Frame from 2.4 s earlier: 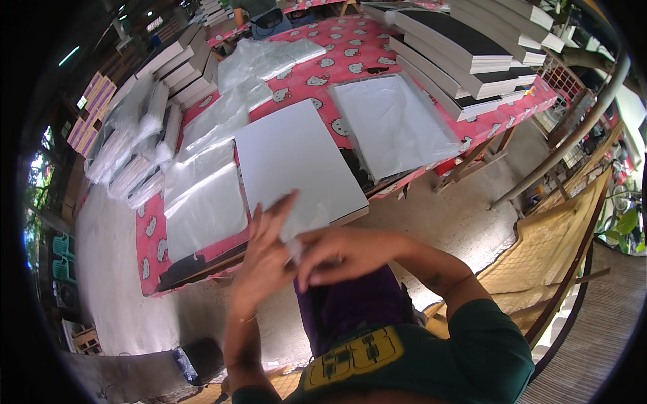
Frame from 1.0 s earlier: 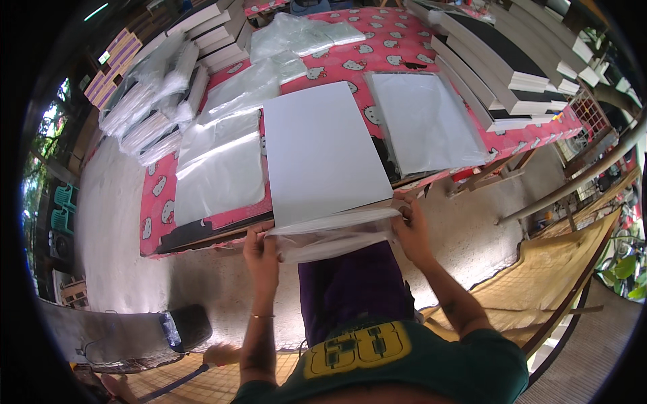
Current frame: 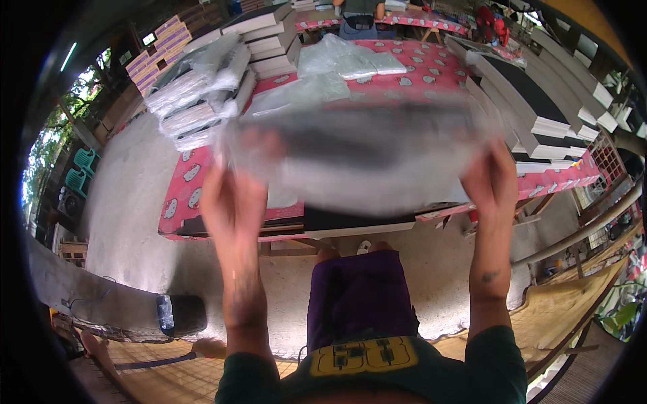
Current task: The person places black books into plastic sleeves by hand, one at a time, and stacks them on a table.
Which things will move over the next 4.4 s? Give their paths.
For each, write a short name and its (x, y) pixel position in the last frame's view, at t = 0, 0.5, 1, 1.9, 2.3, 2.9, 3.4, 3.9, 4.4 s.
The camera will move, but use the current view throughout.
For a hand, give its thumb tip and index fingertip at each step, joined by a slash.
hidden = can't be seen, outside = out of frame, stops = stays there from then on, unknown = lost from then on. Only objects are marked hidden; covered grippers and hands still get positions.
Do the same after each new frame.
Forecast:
black and white board: (359, 141) (355, 93) (367, 103) (457, 153) (458, 152) (447, 146) stops
clear plastic sleeve: (359, 162) (355, 92) (369, 105) (457, 154) (458, 154) (447, 146) stops
clear plastic sleeve: hidden hidden hidden hidden hidden (254, 170) (293, 196) (325, 206) (353, 231)
left hand: (227, 162)/(236, 138) (291, 158)/(293, 154) (333, 161)/(333, 155) (436, 202)/(428, 184) (437, 192)/(436, 178) (262, 191)/(261, 190) (327, 220)/(325, 209) (327, 221)/(322, 220) (310, 224)/(305, 223)
right hand: (498, 142)/(478, 113) (417, 149)/(412, 147) (427, 164)/(423, 172) (489, 200)/(499, 192) (494, 207)/(503, 202) (397, 238)/(399, 247) (334, 234)/(329, 222) (353, 237)/(346, 231) (401, 226)/(394, 223)

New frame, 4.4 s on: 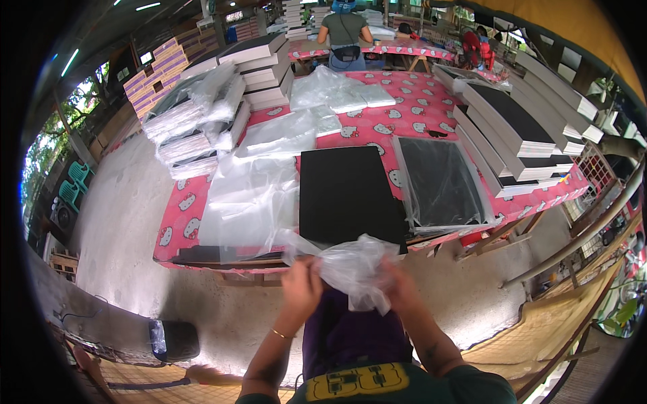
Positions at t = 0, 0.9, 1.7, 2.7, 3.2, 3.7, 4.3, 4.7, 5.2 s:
black and white board: (349, 195) (349, 195) (349, 195) (346, 242) (334, 133) (393, 129) (443, 183) (431, 179) (431, 179)
clear plastic sleeve: (346, 265) (324, 253) (361, 282) (346, 249) (333, 133) (394, 132) (443, 183) (431, 179) (431, 179)
clear plastic sleeve: hidden hidden hidden hidden hidden hidden hidden (252, 200) (309, 234)
left hand: (305, 259)/(300, 257) (283, 261)/(286, 242) (298, 301)/(298, 302) (211, 242)/(230, 218) (281, 203)/(284, 202) (358, 167)/(356, 166) (311, 228)/(312, 222) (249, 226)/(251, 217) (347, 238)/(340, 217)
right hand: (391, 258)/(384, 256) (419, 236)/(412, 239) (428, 275)/(408, 269) (471, 222)/(456, 194) (393, 185)/(389, 187) (455, 185)/(450, 185) (481, 205)/(485, 210) (448, 209)/(471, 202) (359, 232)/(352, 231)

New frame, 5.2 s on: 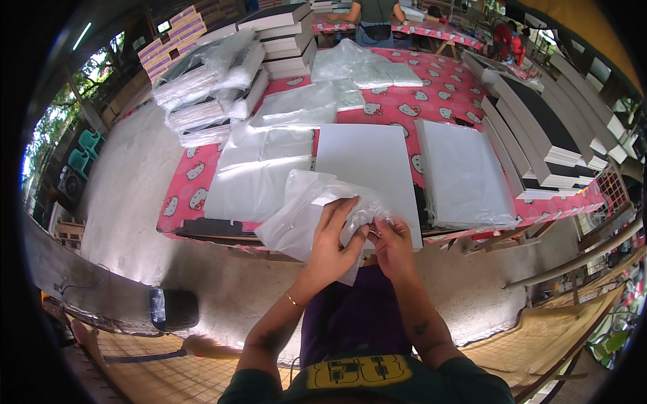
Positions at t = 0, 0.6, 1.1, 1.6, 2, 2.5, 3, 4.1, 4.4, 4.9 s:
black and white board: (368, 167) (368, 167) (368, 167) (368, 167) (368, 167) (368, 167) (368, 167) (356, 221) (363, 124) (343, 99)
clear plastic sleeve: (323, 217) (447, 203) (384, 223) (362, 253) (359, 214) (352, 276) (377, 284) (370, 282) (350, 150) (342, 106)
clear plastic sleeve: hidden (217, 152) (259, 181) stops
left hand: (364, 226)/(360, 202) (142, 179)/(143, 170) (370, 227)/(367, 219) (317, 244)/(321, 239) (318, 228)/(302, 218) (304, 228)/(322, 246) (307, 285)/(323, 277) (307, 274)/(308, 259) (247, 145)/(261, 122) (310, 153)/(307, 145)
right hand: (378, 220)/(370, 217) (525, 215)/(515, 203) (386, 231)/(385, 217) (417, 248)/(410, 223) (439, 243)/(447, 226) (452, 270)/(427, 266) (445, 266)/(434, 260) (442, 271)/(446, 271) (492, 144)/(476, 120) (407, 164)/(408, 162)

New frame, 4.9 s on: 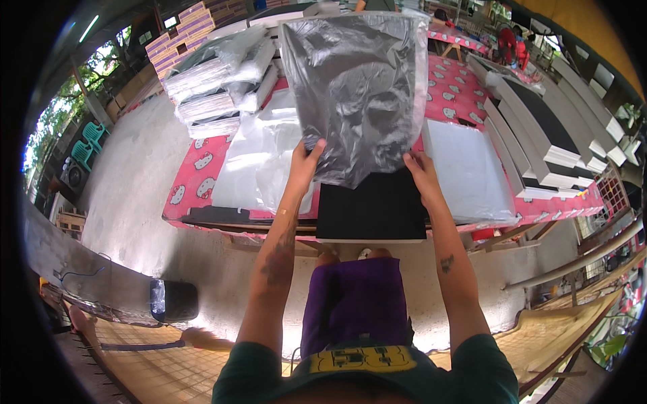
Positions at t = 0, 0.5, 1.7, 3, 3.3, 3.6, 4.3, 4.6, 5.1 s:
black and white board: (354, 93) (442, 91) (463, 165) stops
clear plastic sleeve: (354, 99) (444, 96) (463, 165) stops
black and white board: (371, 210) (371, 210) (371, 210) (371, 210) (371, 210) (371, 210) (371, 210) (372, 182) (388, 212)
clear plastic sleeve: (273, 162) (273, 162) (359, 185) (370, 202) (368, 163) (415, 232) (380, 259) (372, 250) (397, 228)
left hand: (320, 144)/(317, 137) (421, 156)/(421, 154) (379, 184)/(376, 176) (319, 209)/(331, 198) (322, 177)/(305, 171) (351, 249)/(354, 241) (311, 266)/(319, 264) (316, 244)/(316, 228) (267, 220)/(277, 200)
right hand: (412, 158)/(413, 157) (490, 149)/(489, 148) (389, 202)/(382, 187) (411, 207)/(405, 188) (426, 191)/(442, 189) (465, 211)/(444, 207) (450, 261)/(433, 250) (426, 249)/(430, 229) (498, 232)/(487, 199)

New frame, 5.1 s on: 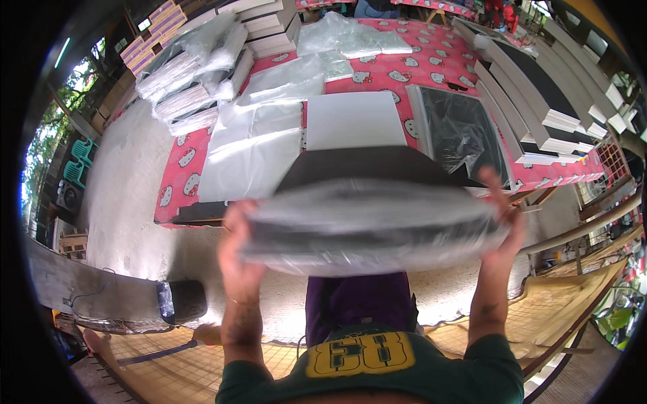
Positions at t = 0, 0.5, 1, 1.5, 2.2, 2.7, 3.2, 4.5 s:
black and white board: (366, 197) (348, 77) (353, 77) (436, 67) (465, 139) (472, 138) (472, 138) (464, 144)
clear plastic sleeve: (369, 227) (347, 78) (354, 79) (437, 69) (466, 139) (472, 138) (472, 138) (464, 144)
clear plastic sleeve: hidden hidden hidden hidden (255, 151) (290, 151) (331, 165) (314, 162)
left hand: (239, 218)/(248, 194) (280, 144)/(287, 137) (313, 142)/(314, 135) (411, 162)/(412, 170) (259, 177)/(255, 176) (311, 173)/(306, 166) (184, 159)/(188, 161) (266, 181)/(273, 190)
right hand: (499, 208)/(484, 169) (422, 133)/(413, 129) (415, 145)/(413, 145) (479, 127)/(491, 121) (493, 167)/(504, 171) (320, 175)/(315, 175) (470, 165)/(459, 155) (508, 196)/(513, 193)

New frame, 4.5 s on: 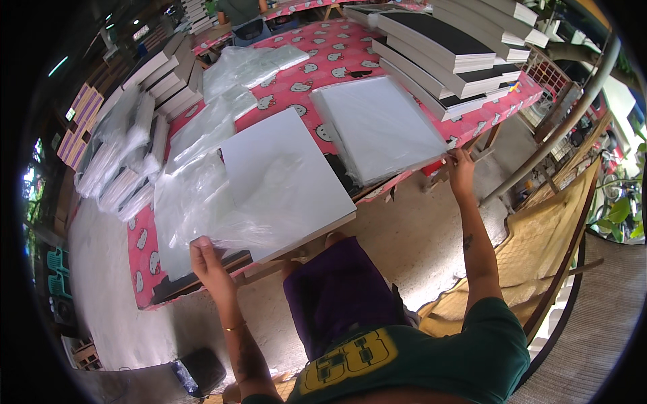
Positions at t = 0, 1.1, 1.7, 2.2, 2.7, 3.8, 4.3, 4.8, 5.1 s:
black and white board: (382, 127) (363, 131) stops
clear plastic sleeve: (382, 127) (363, 131) stops
black and white board: (288, 180) (288, 180) (288, 180) (288, 180) (288, 180) (283, 202) (231, 94) (230, 104) (274, 78)
clear plastic sleeve: (238, 207) (289, 226) (261, 250) (307, 247) (297, 233) (312, 254) (229, 107) (231, 113) (276, 85)
left hand: (203, 240)/(213, 246) (236, 218)/(232, 213) (185, 272)/(203, 261) (240, 255)/(252, 253) (229, 234)/(236, 234) (252, 281)/(246, 265) (177, 192)/(178, 180) (201, 162)/(201, 156) (257, 130)/(265, 135)
right hand: (446, 158)/(450, 153) (337, 213)/(329, 201) (364, 166)/(352, 171) (368, 181)/(346, 188) (366, 178)/(357, 182) (384, 214)/(380, 205) (323, 105)/(314, 102) (320, 131)/(316, 136) (359, 107)/(362, 100)

